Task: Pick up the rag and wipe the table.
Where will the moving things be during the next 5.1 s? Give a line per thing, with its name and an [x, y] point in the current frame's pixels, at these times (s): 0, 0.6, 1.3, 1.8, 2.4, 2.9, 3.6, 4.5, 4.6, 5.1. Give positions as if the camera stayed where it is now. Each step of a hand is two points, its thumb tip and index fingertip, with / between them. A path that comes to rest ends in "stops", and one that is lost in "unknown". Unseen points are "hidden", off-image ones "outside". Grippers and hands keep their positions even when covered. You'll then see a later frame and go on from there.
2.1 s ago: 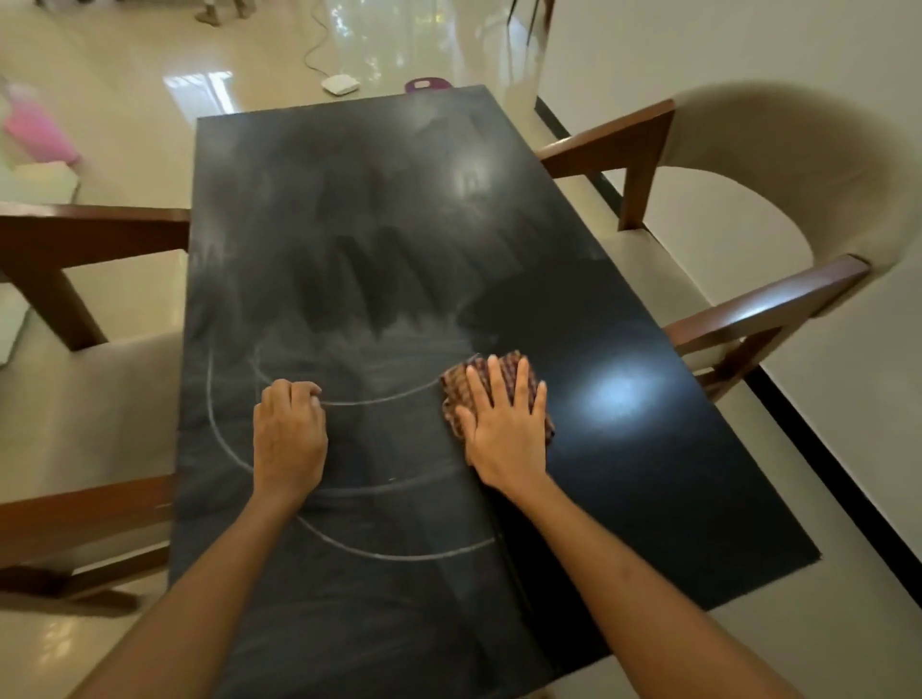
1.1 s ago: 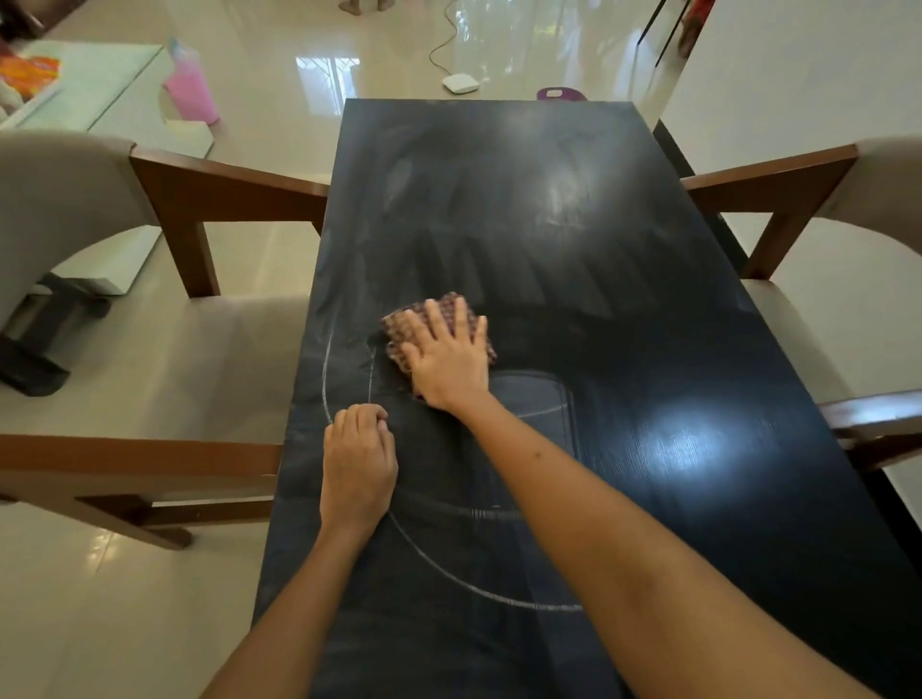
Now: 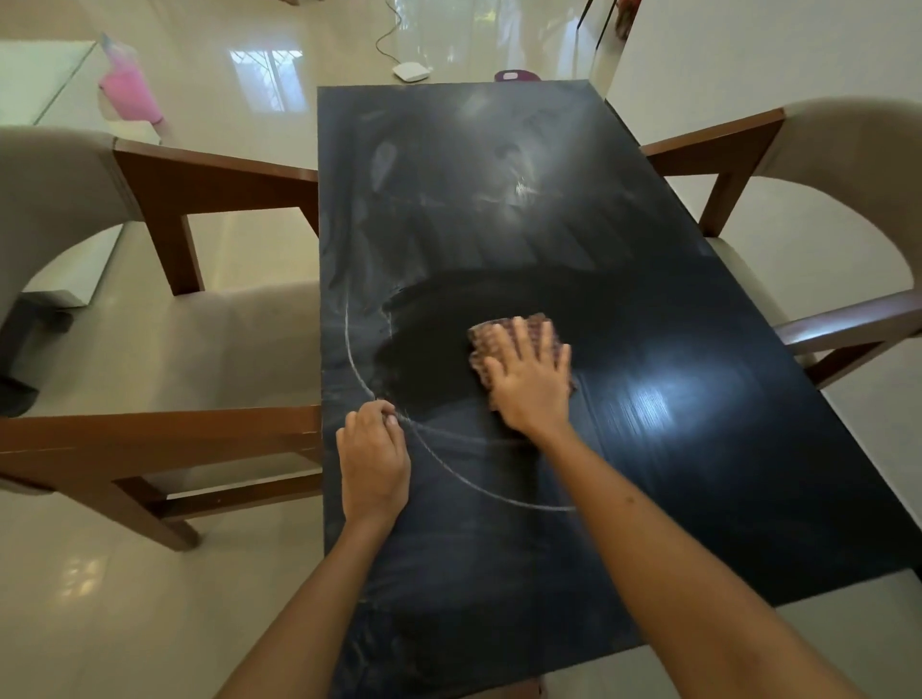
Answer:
checkered rag: [516, 356] [440, 399] [595, 436] [478, 476] [534, 511] [612, 550] [367, 656] [361, 466] [366, 446] [366, 356]
left hand: [385, 419]/[392, 416] [375, 415]/[384, 410] [376, 410]/[386, 409] [380, 411]/[387, 414] [379, 411]/[386, 415] [375, 415]/[383, 419] [359, 403]/[371, 409] [264, 391]/[279, 396] [262, 384]/[277, 388] [283, 325]/[297, 331]
right hand: [491, 359]/[499, 326] [408, 418]/[412, 379] [564, 425]/[584, 393] [451, 496]/[457, 448] [496, 522]/[513, 471] [582, 561]/[596, 512] outside/[310, 632] [315, 475]/[344, 430] [324, 449]/[351, 407] [328, 359]/[352, 324]

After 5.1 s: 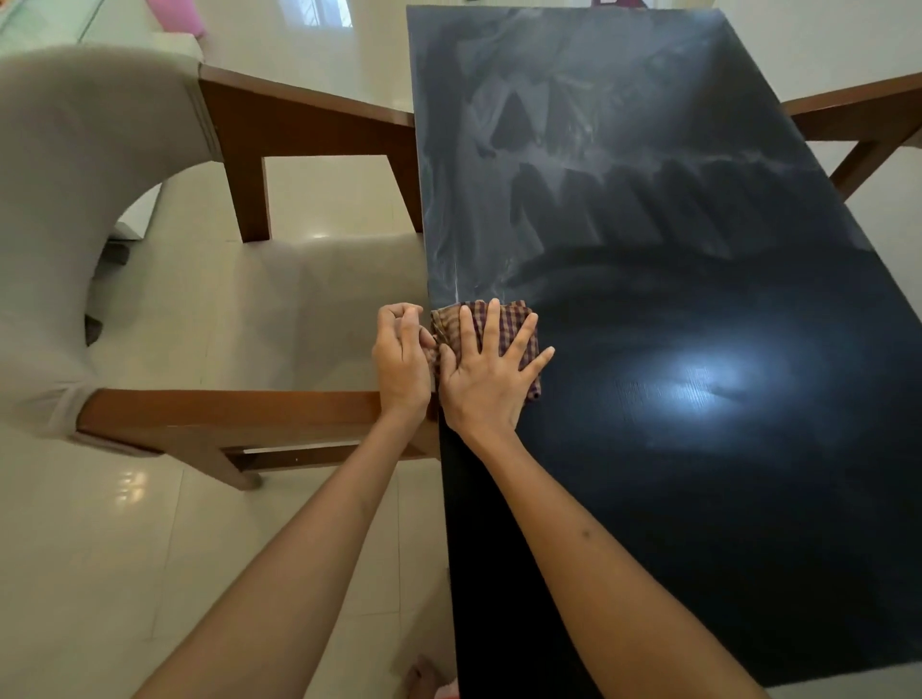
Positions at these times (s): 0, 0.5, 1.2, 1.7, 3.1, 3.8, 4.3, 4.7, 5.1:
checkered rag: [486, 346] [457, 257] [574, 244] [461, 237] [683, 172] [636, 143] [434, 167] [598, 117] [754, 129]
left hand: [407, 310]/[419, 316] [396, 264]/[410, 266] [418, 272]/[433, 274] [427, 242]/[435, 246] [520, 200]/[515, 205] [518, 180]/[519, 184] [469, 165]/[470, 168] [543, 134]/[548, 138] [567, 130]/[573, 134]
right hand: [446, 347]/[470, 308] [423, 278]/[425, 246] [545, 240]/[563, 214] [434, 257]/[430, 227] [667, 168]/[674, 147] [614, 135]/[623, 118] [424, 198]/[410, 158] [584, 115]/[586, 93] [740, 119]/[756, 107]

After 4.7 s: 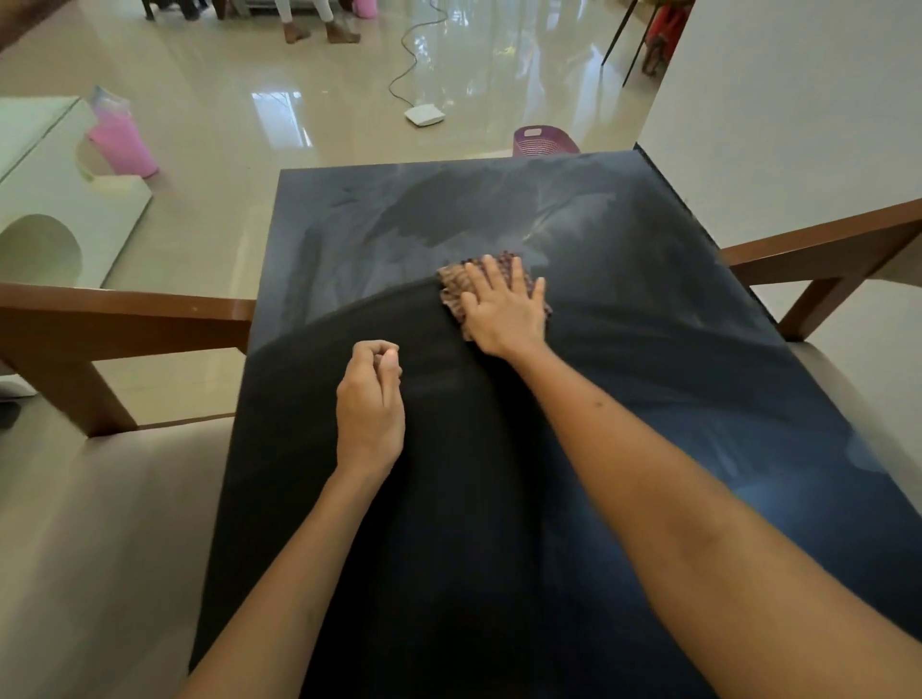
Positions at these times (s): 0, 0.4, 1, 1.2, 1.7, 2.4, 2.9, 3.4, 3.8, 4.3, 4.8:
checkered rag: [490, 291] [686, 291] [371, 264] [290, 287] [274, 454] outside hidden outside outside outside outside
left hand: [387, 350]/[398, 351] [432, 331]/[442, 333] [290, 347]/[305, 337] [235, 364]/[251, 354] [135, 415]/[168, 405] outside unknown
right hand: [468, 293]/[473, 263] [666, 283]/[684, 264] [345, 265]/[352, 237] [257, 298]/[261, 267] [186, 474]/[192, 430] outside unknown

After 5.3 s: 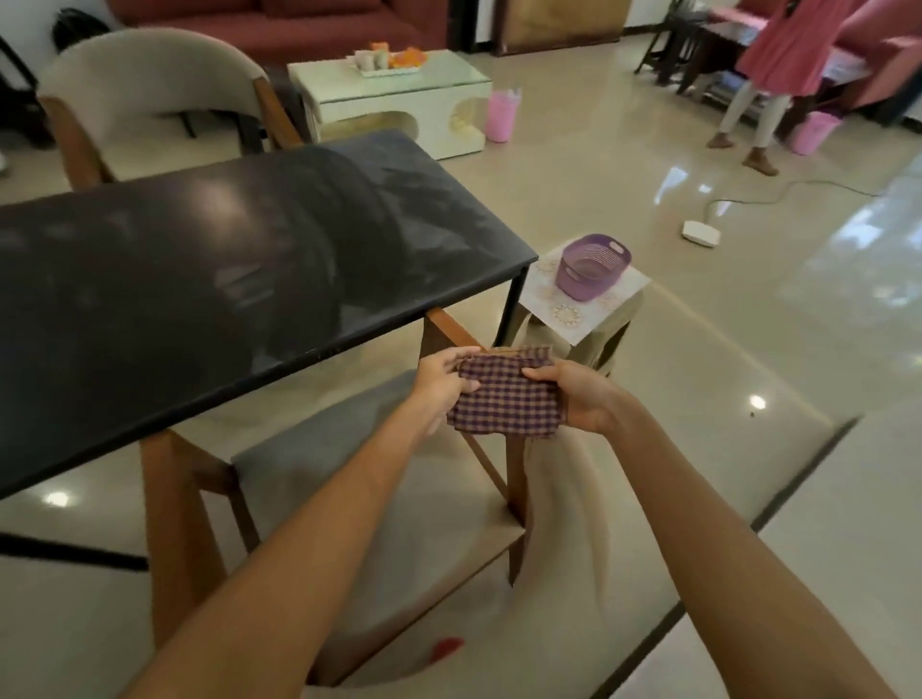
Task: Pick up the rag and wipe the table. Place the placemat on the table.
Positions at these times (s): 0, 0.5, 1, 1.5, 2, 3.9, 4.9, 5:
checkered rag: [503, 391] [613, 339] [697, 263] [672, 218] [651, 196] [656, 166] stops
white floral placemat: [581, 293] [581, 293] [581, 293] [581, 293] [581, 293] [583, 281] [578, 200] [576, 199]
left hand: [475, 378]/[478, 349] [557, 343]/[556, 315] [636, 280]/[634, 257] [620, 253]/[617, 235] [596, 244]/[588, 228] [624, 262]/[621, 266] stops
right hand: [520, 374]/[515, 367] [602, 332]/[592, 332] [682, 275]/[662, 271] [654, 227]/[646, 229] [624, 213]/[622, 219] [581, 241]/[564, 245] [576, 160]/[586, 157] [579, 152]/[579, 162]

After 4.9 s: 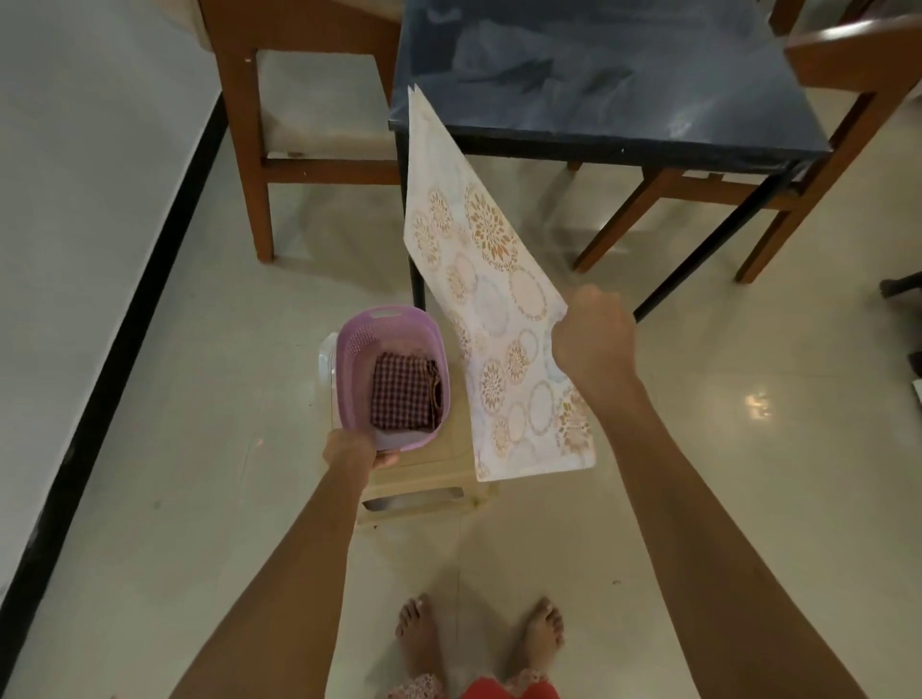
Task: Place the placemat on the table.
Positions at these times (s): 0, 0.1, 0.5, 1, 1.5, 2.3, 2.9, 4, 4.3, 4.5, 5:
purple plastic basket: [392, 378] [390, 380] [363, 382] hidden hidden hidden hidden hidden hidden hidden hidden
white floral placemat: [493, 310] [493, 298] [472, 240] [396, 396] [399, 404] [405, 382] [544, 242] outside outside outside outside
left hand: [367, 439]/[365, 444] [371, 441]/[371, 444] [316, 359]/[344, 378] [320, 429]/[285, 410] [320, 436]/[293, 416] [283, 434]/[277, 393] [395, 295]/[385, 249] outside outside outside outside
right hand: [583, 322]/[575, 335] [590, 307]/[568, 311] [598, 233]/[579, 243] [497, 420]/[489, 396] [493, 440]/[496, 424] [520, 416]/[509, 401] [661, 301]/[662, 272] outside outside outside outside

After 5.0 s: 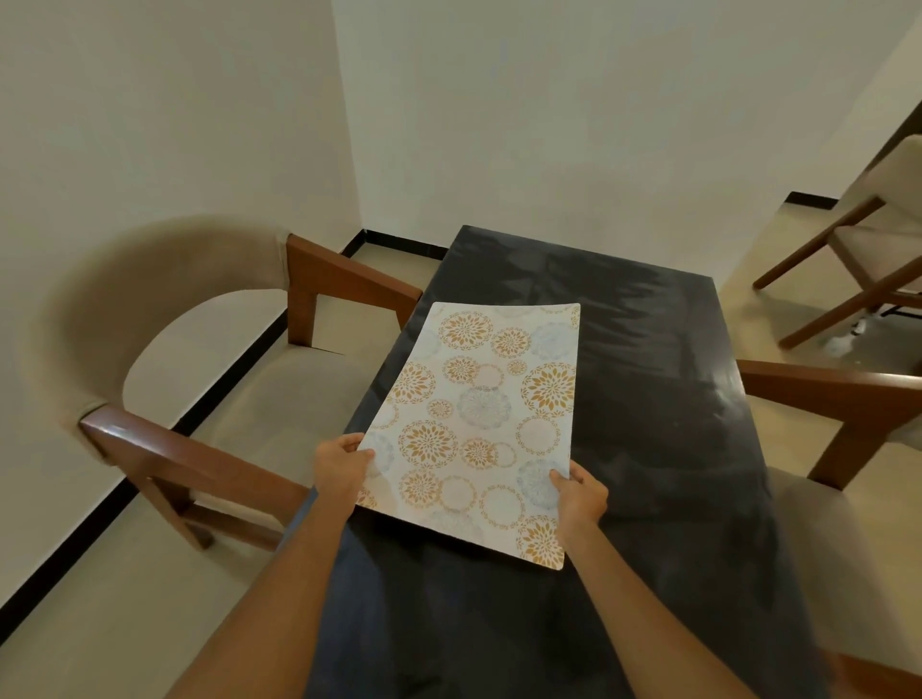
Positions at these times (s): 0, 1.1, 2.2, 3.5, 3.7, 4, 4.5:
white floral placemat: [480, 422] [476, 419] [474, 424] [397, 557] stops
left hand: [369, 453]/[364, 440] [355, 462]/[361, 446] [365, 461]/[358, 441] outside outside outside outside
right hand: [555, 475]/[559, 460] [560, 475]/[559, 462] [548, 468]/[560, 463] outside outside outside outside

